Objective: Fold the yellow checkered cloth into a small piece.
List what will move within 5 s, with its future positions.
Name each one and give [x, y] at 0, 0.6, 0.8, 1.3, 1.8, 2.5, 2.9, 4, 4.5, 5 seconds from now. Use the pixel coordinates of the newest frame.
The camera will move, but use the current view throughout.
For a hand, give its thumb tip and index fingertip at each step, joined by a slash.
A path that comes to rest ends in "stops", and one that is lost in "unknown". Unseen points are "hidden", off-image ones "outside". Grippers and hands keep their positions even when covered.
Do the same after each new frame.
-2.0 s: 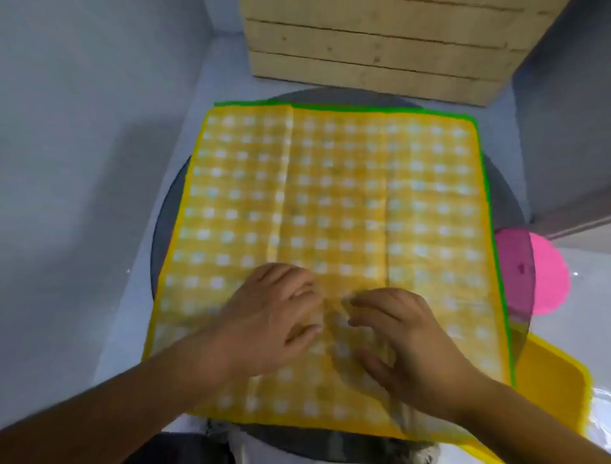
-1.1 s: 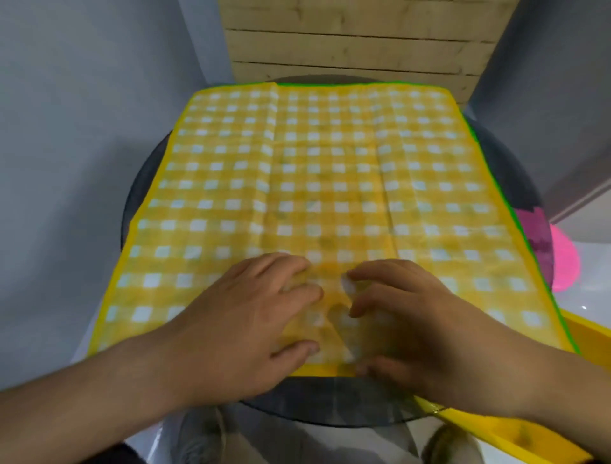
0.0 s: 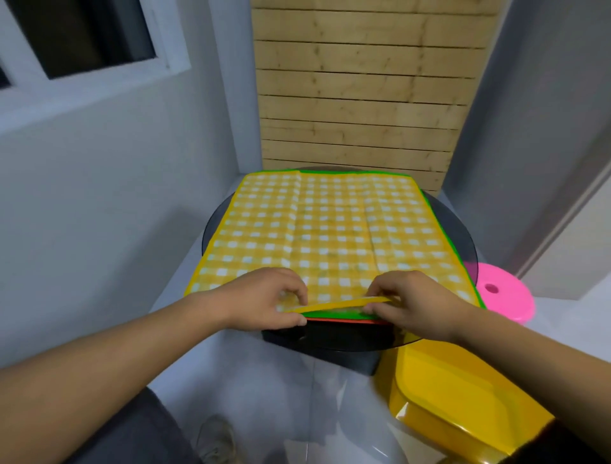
yellow checkered cloth: [331, 234] [341, 224] [336, 228] [333, 232] [330, 237] [330, 236] [336, 224] [339, 237] [342, 239] [322, 262]
left hand: [306, 320]/[307, 306] [300, 188]/[299, 193] [303, 189]/[300, 195] [304, 199]/[305, 204] [304, 203]/[304, 201] [307, 203]/[303, 193] [313, 176]/[304, 156] [317, 249]/[314, 227] [301, 213]/[301, 197] [300, 238]/[283, 229]
right hand: [363, 306]/[368, 301] [386, 189]/[389, 193] [377, 189]/[379, 193] [367, 204]/[369, 206] [352, 175]/[357, 174] [349, 166]/[354, 170] [356, 155]/[361, 159] [359, 260]/[362, 256] [360, 257]/[364, 259] [386, 233]/[382, 232]

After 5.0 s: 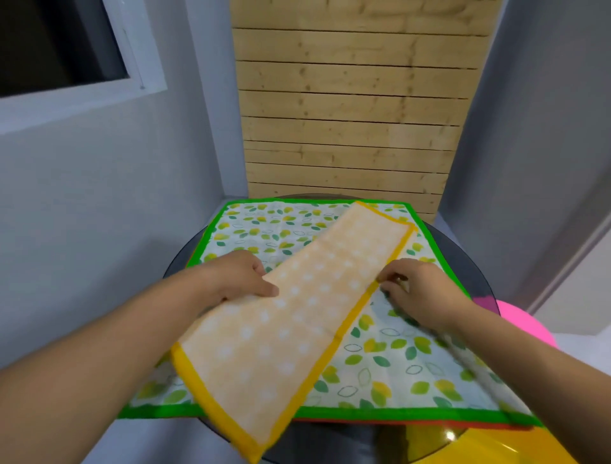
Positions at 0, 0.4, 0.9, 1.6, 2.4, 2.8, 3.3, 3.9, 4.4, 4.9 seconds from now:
yellow checkered cloth: [310, 306] [313, 299] [315, 308] [319, 315] [314, 284] [319, 266] [319, 275] [319, 280] stops
left hand: [278, 291]/[257, 281] [298, 307]/[271, 298] [309, 365]/[317, 316] [314, 394]/[319, 320] [240, 249]/[291, 286] [281, 298]/[268, 310] [284, 308]/[278, 278] [319, 335]/[294, 303] [295, 337]/[287, 293] [280, 342]/[287, 300]
right hand: [386, 282]/[381, 280] [345, 333]/[351, 322] [353, 395]/[353, 371] outside/[353, 428] [349, 280]/[359, 284] [345, 228]/[365, 225] [367, 300]/[358, 296] [328, 338]/[349, 309] [348, 340]/[364, 310] [369, 340]/[368, 313]

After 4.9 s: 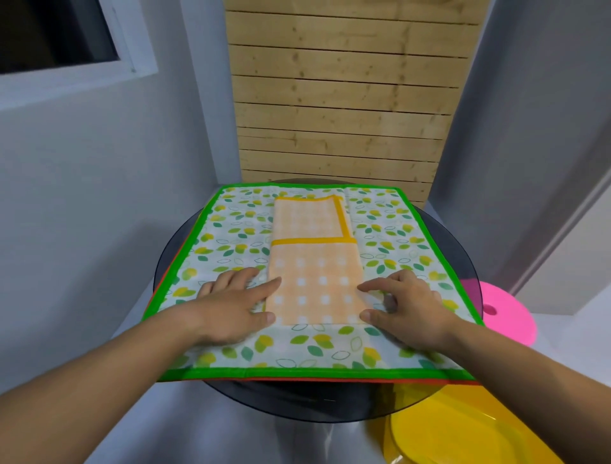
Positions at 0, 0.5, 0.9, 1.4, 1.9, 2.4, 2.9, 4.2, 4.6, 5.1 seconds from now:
yellow checkered cloth: [313, 258] [313, 257] [311, 256] [309, 246] [328, 247] [322, 258] [322, 257] [324, 259] [327, 263] [387, 238]
left hand: [275, 311]/[282, 274] [313, 322]/[312, 272] [312, 321]/[312, 274] [293, 313]/[295, 262] [288, 263]/[294, 260] [299, 268]/[283, 246] [317, 278]/[295, 253] [299, 254]/[282, 241] [300, 259]/[287, 247] [353, 241]/[344, 220]
right hand: [359, 308]/[358, 284] [342, 322]/[343, 294] [348, 320]/[347, 309] [360, 269]/[354, 274] [359, 244]/[361, 225] [360, 274]/[358, 252] [323, 281]/[353, 272] [363, 250]/[371, 240] [355, 257]/[361, 245] [424, 242]/[429, 223]

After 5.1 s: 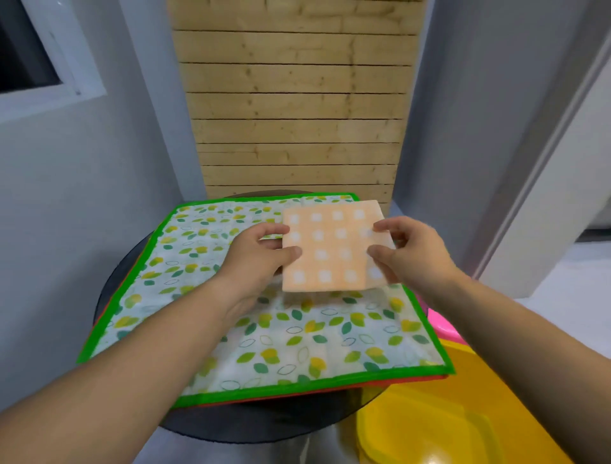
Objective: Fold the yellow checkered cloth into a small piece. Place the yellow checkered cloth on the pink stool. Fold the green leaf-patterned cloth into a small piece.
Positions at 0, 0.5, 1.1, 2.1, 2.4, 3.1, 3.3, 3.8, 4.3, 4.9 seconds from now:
yellow checkered cloth: [334, 246] [556, 285] [484, 308] [475, 304] [461, 299] stops
green leaf-patterned cloth: [277, 306] [277, 306] [277, 306] [277, 306] [277, 306] [277, 306] [277, 306] [256, 287] [237, 269] [267, 250]
left hand: [299, 252]/[290, 231] [505, 278]/[492, 257] [459, 308]/[450, 294] [468, 303]/[449, 293] [547, 303]/[523, 287] [259, 378]/[259, 350] [247, 412]/[256, 355] [238, 398]/[245, 362] [220, 334]/[226, 337] [231, 218]/[233, 227]
right hand: [368, 247]/[372, 227] [603, 293]/outside [515, 315]/[517, 304] [507, 309]/[509, 303] [563, 294]/[557, 290] [314, 365]/[310, 340] [296, 400]/[293, 362] [295, 387]/[296, 371] [291, 318]/[293, 325] [289, 217]/[289, 222]

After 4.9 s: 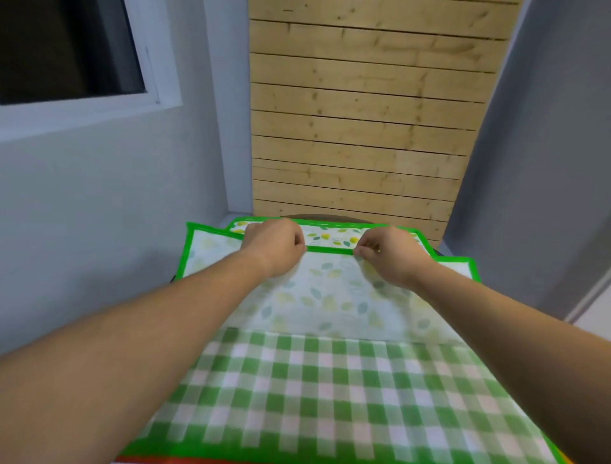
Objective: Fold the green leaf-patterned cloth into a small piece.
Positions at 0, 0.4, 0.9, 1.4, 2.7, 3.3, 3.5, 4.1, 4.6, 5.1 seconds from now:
green leaf-patterned cloth: [329, 282] [326, 287] [322, 289] [321, 297] [338, 293] [334, 297] [334, 298] [327, 303] stops
left hand: [297, 243]/[297, 252] [302, 260]/[301, 269] [301, 263]/[302, 261] [303, 262]/[301, 260] [332, 297]/[329, 255] [318, 331]/[323, 299] [317, 332]/[324, 304] [295, 301]/[307, 284] [276, 279]/[256, 255] [306, 279]/[310, 256]
right hand: [357, 250]/[357, 255] [351, 265]/[355, 271] [358, 247]/[362, 251] [353, 230]/[363, 234] [381, 307]/[382, 305] [380, 344]/[379, 343] [375, 341]/[374, 342] [326, 299]/[333, 273] stops

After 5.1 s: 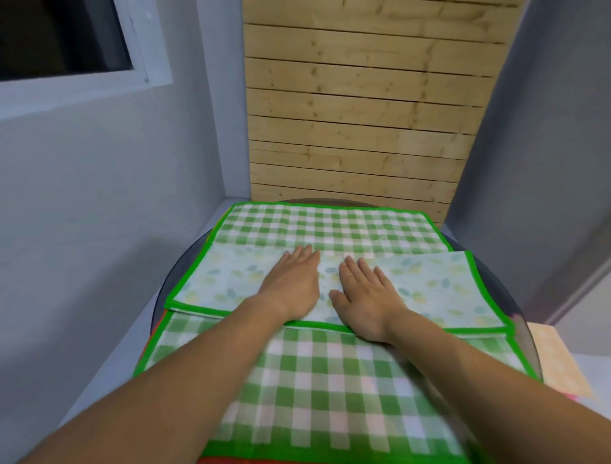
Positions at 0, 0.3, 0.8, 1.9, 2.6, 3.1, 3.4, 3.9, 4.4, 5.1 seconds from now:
green leaf-patterned cloth: [331, 287] [333, 289] [343, 290] [345, 331] [347, 337] [344, 334] [344, 304] [340, 286] [341, 304] [338, 307]
left hand: [313, 268]/[316, 243] [323, 273]/[318, 249] [325, 275]/[313, 255] [323, 332]/[314, 287] [337, 443]/[340, 367] [296, 377]/[331, 352] [294, 380]/[315, 334] [303, 309]/[309, 315] [320, 342]/[307, 309] [313, 363]/[303, 316]
right hand: [333, 288]/[342, 260] [346, 280]/[361, 254] [415, 277]/[433, 260] [383, 401]/[371, 362] outside [402, 449]/[397, 440] [393, 294]/[393, 302] [386, 311]/[399, 273] [383, 344]/[382, 338] [381, 367]/[387, 333]

